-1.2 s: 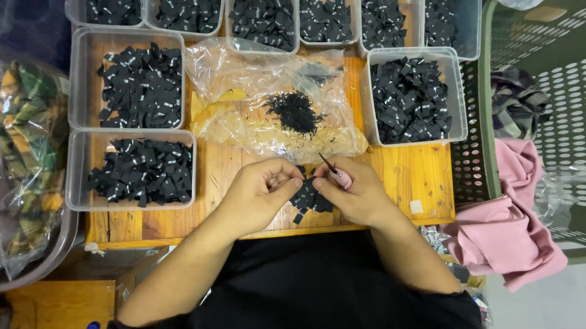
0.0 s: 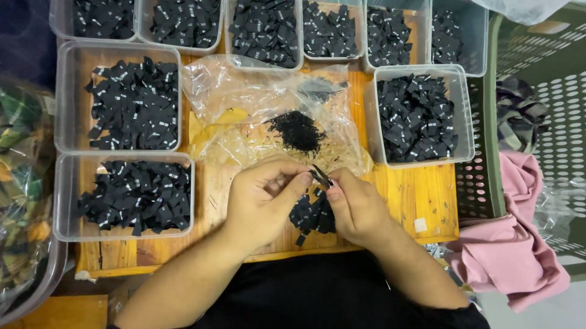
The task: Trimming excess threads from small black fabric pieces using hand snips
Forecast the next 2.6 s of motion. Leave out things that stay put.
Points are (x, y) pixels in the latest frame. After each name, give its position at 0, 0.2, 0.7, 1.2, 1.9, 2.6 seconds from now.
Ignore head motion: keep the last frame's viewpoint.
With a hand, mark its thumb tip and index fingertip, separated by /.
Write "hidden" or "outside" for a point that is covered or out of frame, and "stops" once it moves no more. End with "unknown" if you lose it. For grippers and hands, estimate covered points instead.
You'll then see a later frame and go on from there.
pink-handled thread snips: (328, 181) (328, 181) (326, 182) (324, 181) (325, 176) (341, 173)
left hand: (308, 176)/(312, 173) (311, 176)/(315, 174) (310, 177)/(314, 178) (309, 173)/(313, 178) (306, 171)/(312, 170) (313, 174)/(314, 153)
right hand: (332, 188)/(326, 182) (333, 188)/(325, 185) (331, 186)/(323, 186) (329, 184)/(322, 186) (329, 176)/(324, 182) (349, 176)/(338, 193)

